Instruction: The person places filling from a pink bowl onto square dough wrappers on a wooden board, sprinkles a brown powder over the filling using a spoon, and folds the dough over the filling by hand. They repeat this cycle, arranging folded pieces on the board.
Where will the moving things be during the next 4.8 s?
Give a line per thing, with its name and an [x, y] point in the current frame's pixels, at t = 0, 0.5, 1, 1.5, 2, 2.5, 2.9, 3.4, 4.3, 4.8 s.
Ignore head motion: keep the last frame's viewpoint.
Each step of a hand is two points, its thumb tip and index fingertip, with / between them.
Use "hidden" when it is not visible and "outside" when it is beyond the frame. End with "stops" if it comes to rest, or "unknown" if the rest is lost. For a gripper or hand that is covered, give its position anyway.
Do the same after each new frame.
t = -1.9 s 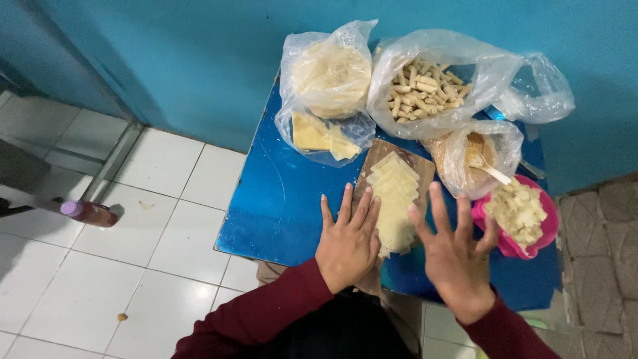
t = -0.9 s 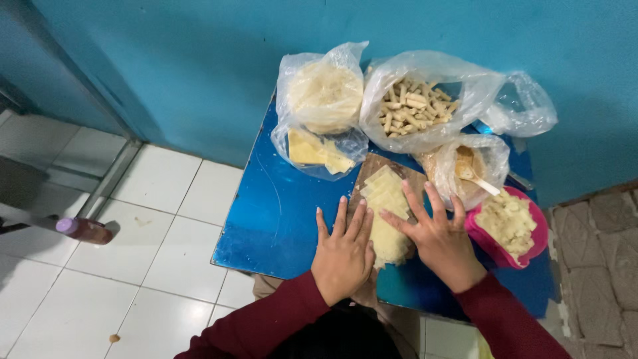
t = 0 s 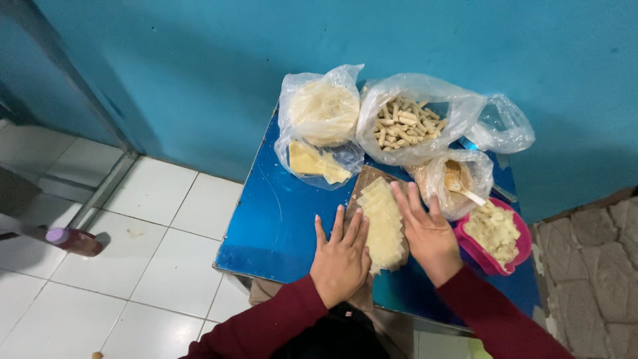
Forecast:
white plastic spoon: [469, 194] [469, 194] [469, 194] [469, 194] [469, 194] [464, 194] [456, 174] [447, 173] [453, 188] [461, 185]
left hand: [366, 252]/[363, 218] [364, 252]/[363, 218] [369, 253]/[366, 220] [364, 251]/[363, 218] [363, 255]/[362, 220] [358, 251]/[357, 215] [374, 326]/[375, 255] [369, 318]/[372, 249] [371, 317]/[366, 244] [371, 317]/[370, 241]
right hand: [412, 224]/[405, 199] [401, 195]/[401, 195] [422, 201]/[401, 187] [415, 193]/[393, 181] [416, 283]/[381, 261] [465, 213]/[479, 197] [453, 173]/[457, 168] [445, 172]/[444, 172] [464, 178]/[457, 177] [480, 179]/[471, 177]

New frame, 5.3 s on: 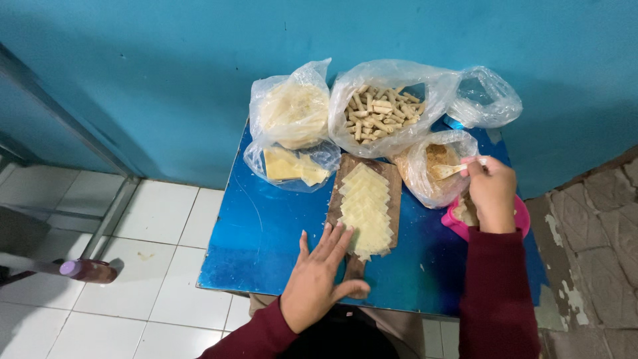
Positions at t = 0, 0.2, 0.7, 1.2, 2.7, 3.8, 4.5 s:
white plastic spoon: [454, 170] [457, 168] [459, 177] [388, 233] [440, 180] stops
left hand: [368, 287]/[348, 226] [345, 259]/[343, 246] [325, 247]/[326, 245] [347, 244]/[339, 239] [359, 243]/[358, 224] [358, 243]/[364, 223] [365, 239]/[375, 219]
right hand: [473, 162]/[466, 160] [480, 161]/[471, 159] [492, 174]/[484, 173] [421, 233]/[413, 232] [428, 195]/[458, 157] [391, 249]/[398, 242] [393, 244]/[402, 226]

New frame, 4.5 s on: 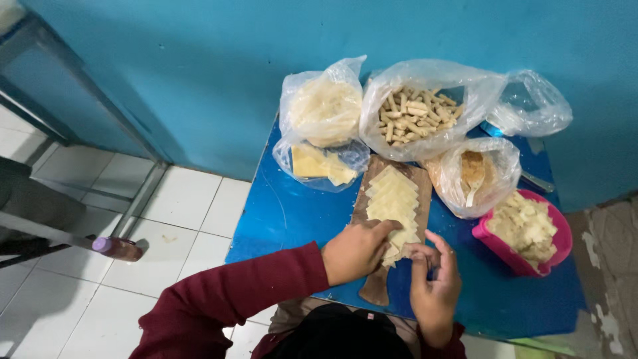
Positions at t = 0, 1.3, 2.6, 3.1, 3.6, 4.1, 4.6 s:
square dough wrapper: [400, 247] [392, 255] [394, 245] [397, 243] [393, 238] [393, 232] [391, 222]
left hand: [387, 244]/[400, 224] [377, 265]/[390, 248] [391, 243]/[389, 239] [389, 247]/[389, 240] [390, 237]/[390, 233] [390, 235]/[388, 231] [384, 236]/[391, 216]
right hand: [416, 251]/[427, 234] [404, 257]/[403, 250] [400, 246]/[400, 243] [400, 245]/[402, 242] [398, 240]/[402, 236] [397, 234]/[399, 230] [400, 234]/[399, 222]

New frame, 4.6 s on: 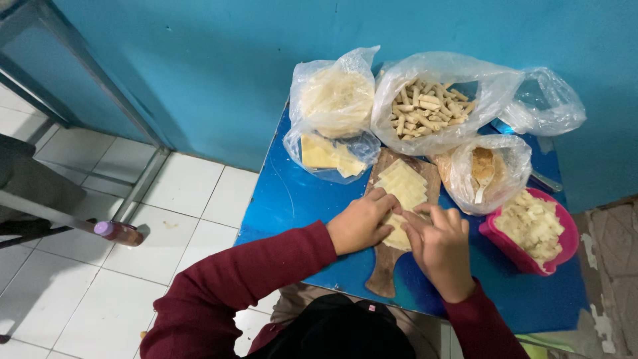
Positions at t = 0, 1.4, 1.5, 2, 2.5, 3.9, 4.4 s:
white plastic spoon: [481, 187] [481, 187] [481, 187] [481, 187] [481, 187] [495, 172] [493, 171]
square dough wrapper: [397, 215] [415, 130] hidden hidden hidden hidden hidden
left hand: [389, 229]/[397, 210] [416, 133]/[415, 129] [406, 124]/[410, 93] [457, 318]/[545, 304] unknown
right hand: [405, 228]/[405, 216] [442, 232]/[457, 207] [443, 231]/[458, 207] [458, 236]/[472, 213] [456, 239]/[470, 216] [495, 172]/[510, 168] [511, 166]/[505, 163]

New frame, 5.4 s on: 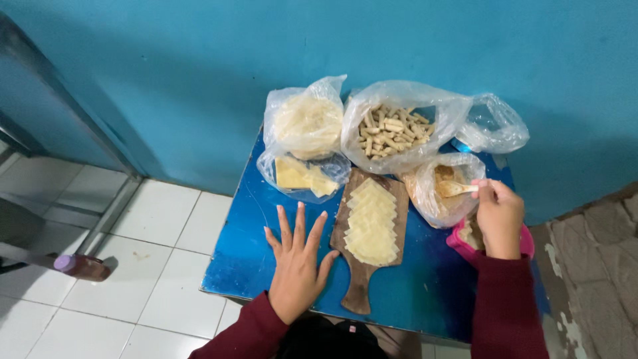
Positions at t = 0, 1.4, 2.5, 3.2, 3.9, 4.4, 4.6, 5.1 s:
white plastic spoon: [461, 188] [463, 191] [472, 189] [402, 241] [398, 247] [436, 228] [470, 198] [454, 203]
left hand: [334, 253]/[323, 214] [322, 260]/[316, 257] [354, 276]/[353, 251] [360, 253]/[351, 242] [360, 250]/[356, 243] [359, 252]/[359, 237] [360, 253]/[362, 236] [359, 248]/[365, 235]
right hand: [484, 182]/[476, 183] [482, 187]/[477, 186] [499, 188]/[493, 186] [435, 240]/[425, 237] [427, 256]/[423, 251] [474, 238]/[464, 239] [497, 215]/[487, 209] [402, 254]/[411, 249]

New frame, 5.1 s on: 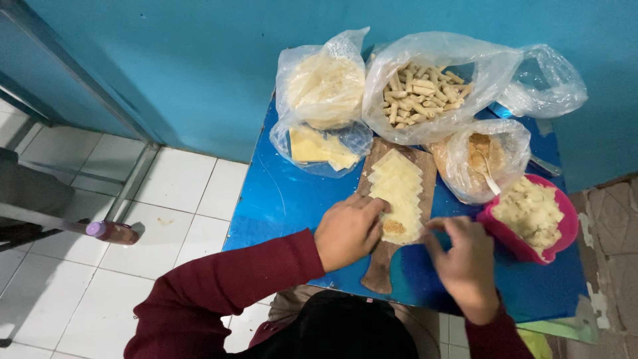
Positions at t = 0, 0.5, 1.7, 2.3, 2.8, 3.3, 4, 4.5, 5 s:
square dough wrapper: [399, 228] [400, 230] [397, 231] [397, 225] [396, 227] [397, 216] [399, 213] [396, 204] [391, 192]
left hand: [380, 223]/[386, 210] [391, 218]/[396, 204] [390, 244]/[391, 225] [390, 224]/[391, 217] [390, 223]/[390, 218] [389, 214]/[390, 211] [385, 215]/[387, 210] [387, 210]/[388, 205] [385, 216]/[387, 192]
right hand: [425, 229]/[435, 224] [411, 236]/[421, 227] [405, 234]/[404, 228] [402, 226]/[405, 221] [398, 228]/[398, 222] [403, 217]/[403, 214] [403, 215]/[402, 211] [404, 211]/[401, 206] [407, 197]/[410, 188]

